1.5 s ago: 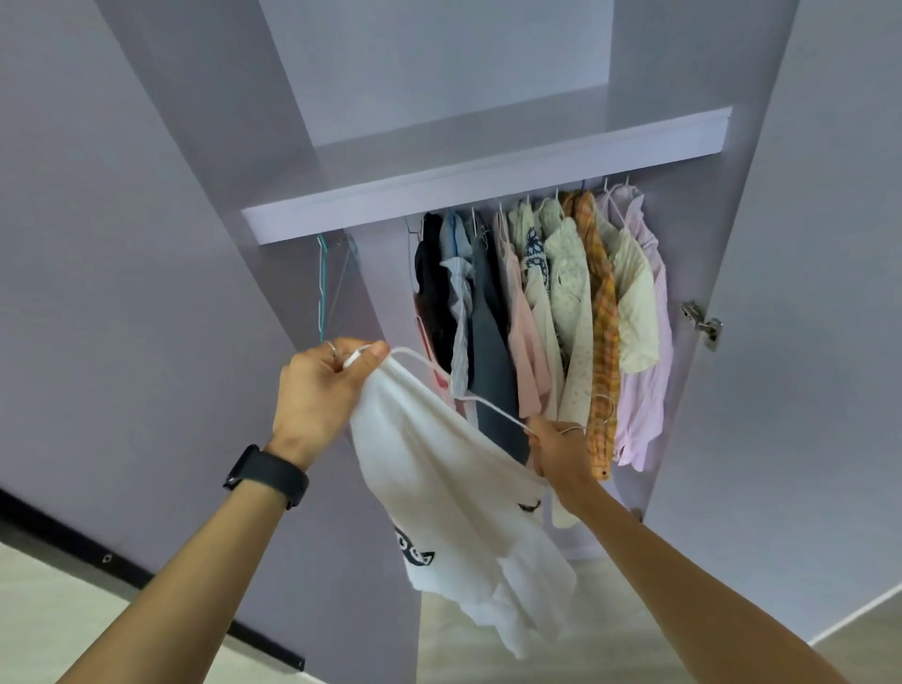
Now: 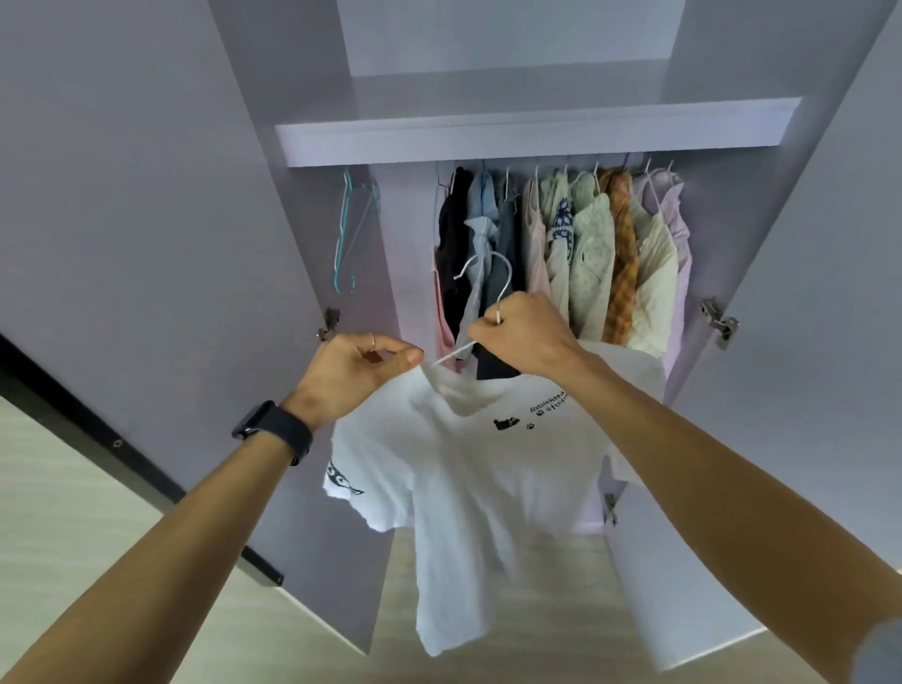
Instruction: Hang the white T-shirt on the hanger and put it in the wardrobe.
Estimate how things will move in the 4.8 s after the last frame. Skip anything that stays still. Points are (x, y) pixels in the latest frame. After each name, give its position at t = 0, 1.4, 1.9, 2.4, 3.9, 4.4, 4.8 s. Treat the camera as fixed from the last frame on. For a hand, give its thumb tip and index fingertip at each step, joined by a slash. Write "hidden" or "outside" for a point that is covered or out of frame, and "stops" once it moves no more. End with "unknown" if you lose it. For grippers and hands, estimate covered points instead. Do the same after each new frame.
white T-shirt: (476, 465) (445, 477) (456, 483) (451, 457) (398, 325) (380, 296) (380, 296)
white wire hanger: (469, 347) (458, 357) (453, 363) (410, 310) (405, 197) (390, 197) (390, 197)
left hand: (419, 356)/(418, 356) (445, 338)/(447, 353) (449, 346)/(449, 360) (379, 323)/(366, 293) (314, 259)/(306, 219) (315, 281)/(303, 244) (461, 359)/(465, 343)
right hand: (482, 328)/(513, 351) (517, 375)/(516, 370) (510, 398)/(511, 396) (449, 359)/(468, 371) (396, 215)/(408, 215) (405, 285)/(411, 285) (502, 360)/(498, 349)

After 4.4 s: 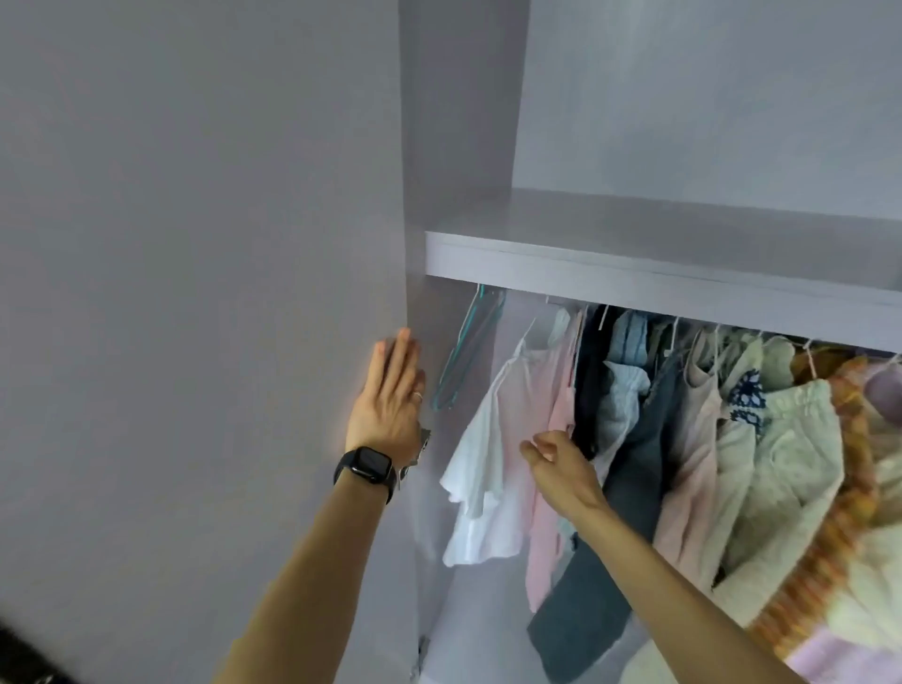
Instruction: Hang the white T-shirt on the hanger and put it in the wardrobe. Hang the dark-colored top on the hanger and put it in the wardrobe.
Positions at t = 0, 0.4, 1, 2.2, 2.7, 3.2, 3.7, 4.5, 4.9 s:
left hand: (416, 410)/(416, 362) (588, 599)/(595, 565) unknown
right hand: (523, 443)/(529, 440) (673, 660)/(664, 626) unknown

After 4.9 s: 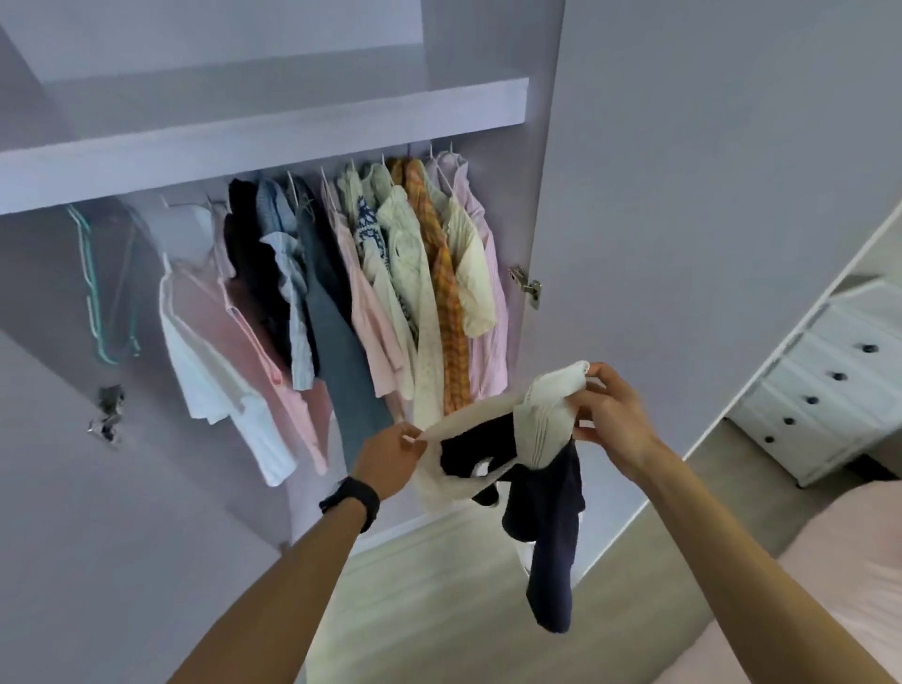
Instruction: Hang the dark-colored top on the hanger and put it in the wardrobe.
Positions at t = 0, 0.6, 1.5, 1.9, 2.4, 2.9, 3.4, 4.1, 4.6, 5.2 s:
dark top with white collar: (524, 472) (427, 460) (354, 478) (327, 485) (236, 513) (178, 457) (111, 465) (61, 512) (31, 510) (152, 561)
teal plastic hanger: (93, 289) (93, 289) (93, 289) (93, 289) (93, 289) (93, 289) (93, 289) (88, 272) (138, 244) (198, 339)
left hand: (422, 439)/(423, 439) (373, 374)/(373, 375) (265, 407)/(276, 400) (264, 412)/(262, 429) (210, 451)/(202, 451) (90, 390)/(79, 385) outside outside outside (149, 440)/(134, 372)
right hand: (571, 401)/(565, 383) (504, 443)/(496, 432) (435, 387)/(441, 387) (409, 362)/(411, 362) (359, 375)/(347, 375) (298, 361)/(269, 359) (148, 316)/(141, 313) (97, 346)/(106, 348) (129, 277)/(152, 286) (303, 380)/(349, 415)

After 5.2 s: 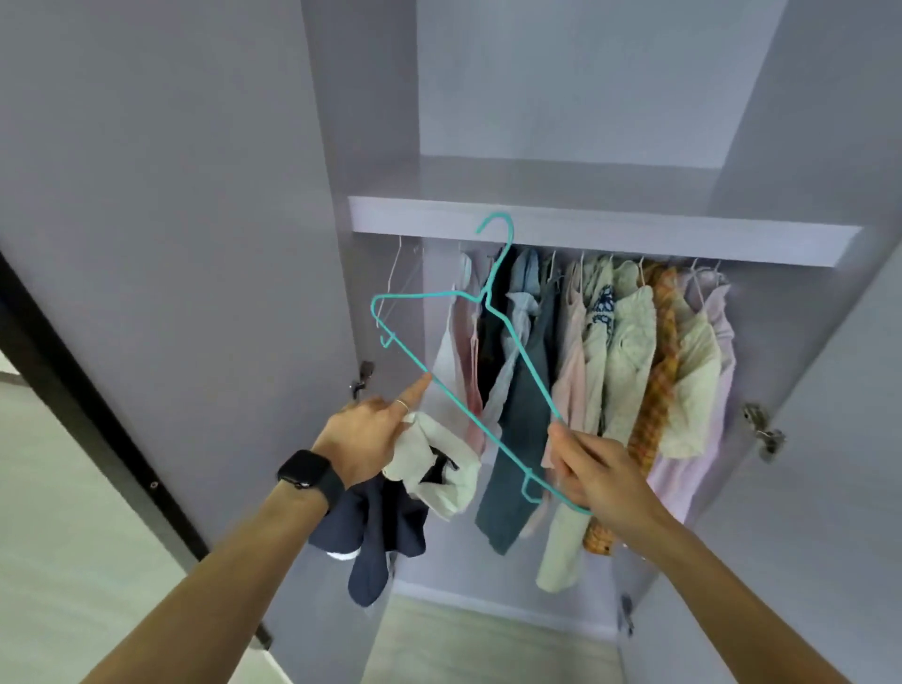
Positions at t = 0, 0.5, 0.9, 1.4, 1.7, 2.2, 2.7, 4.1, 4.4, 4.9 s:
dark top with white collar: (388, 505) (464, 574) (438, 535) (496, 544) (529, 519) (517, 482) (533, 470) (507, 478) (523, 486) (520, 498)
teal plastic hanger: (479, 360) (511, 388) (552, 468) (590, 424) (661, 306) (546, 336) (561, 324) (574, 339) (568, 338) (544, 398)
left hand: (407, 415)/(424, 363) (453, 425)/(468, 390) (435, 464)/(483, 447) (480, 422)/(482, 399) (519, 391)/(517, 385) (486, 311)/(497, 309) (425, 302)/(433, 301) (519, 307)/(537, 300) (450, 301)/(463, 292) (497, 352)/(515, 352)
right hand: (550, 427)/(568, 475) (594, 488)/(608, 545) (594, 461)/(576, 467) (658, 388)/(662, 418) (743, 359)/(737, 371) (632, 387)/(631, 417) (671, 384)/(656, 417) (624, 397)/(620, 405) (646, 394)/(639, 410) (542, 356)/(576, 409)

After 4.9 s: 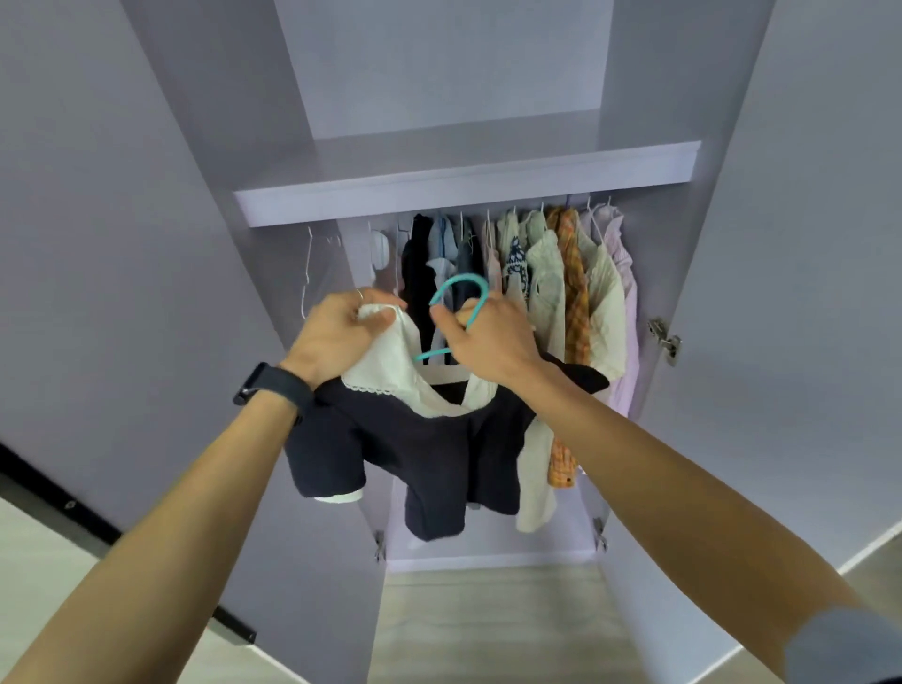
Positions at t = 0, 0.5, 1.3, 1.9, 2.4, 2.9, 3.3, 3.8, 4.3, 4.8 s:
dark top with white collar: (437, 437) (459, 469) (417, 459) (394, 465) (395, 477) (396, 477) (405, 478) (393, 480) (422, 483) (339, 424)
teal plastic hanger: (451, 346) (447, 361) (401, 376) (398, 380) (388, 394) (386, 394) (400, 397) (397, 405) (360, 368) (329, 318)
left hand: (392, 311)/(406, 307) (436, 375)/(437, 366) (396, 362)/(377, 380) (403, 351)/(373, 370) (394, 368)/(376, 376) (393, 368)/(370, 383) (408, 372)/(380, 383) (405, 384)/(373, 397) (315, 360)/(311, 339) (255, 332)/(253, 306)
right hand: (436, 306)/(473, 347) (431, 311)/(473, 359) (511, 383)/(517, 390) (471, 369)/(475, 356) (530, 404)/(533, 404) (520, 386)/(520, 372) (461, 388)/(465, 381) (459, 412)/(493, 415) (396, 405)/(409, 414) (332, 349)/(333, 356)

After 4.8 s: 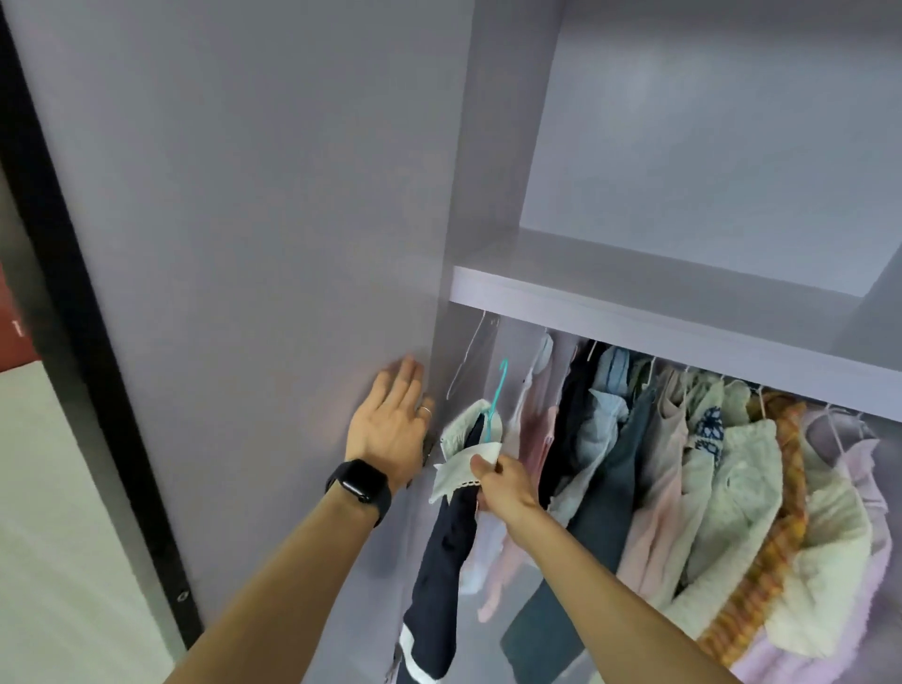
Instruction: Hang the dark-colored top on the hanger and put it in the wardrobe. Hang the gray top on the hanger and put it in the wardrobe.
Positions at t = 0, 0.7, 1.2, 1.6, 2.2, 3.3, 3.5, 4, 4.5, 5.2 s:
dark top with white collar: (448, 543) (480, 430) (488, 420) (515, 427) stops
teal plastic hanger: (489, 423) (511, 343) (520, 335) (525, 341) (525, 341) hidden hidden hidden hidden hidden
left hand: (421, 417)/(426, 384) (422, 398)/(436, 357) (418, 396)/(430, 354) (408, 401)/(420, 351) (666, 618)/(675, 585) unknown
right hand: (478, 458)/(473, 463) (494, 365)/(501, 363) (499, 361)/(516, 356) (506, 410)/(513, 402) outside/(733, 657) unknown

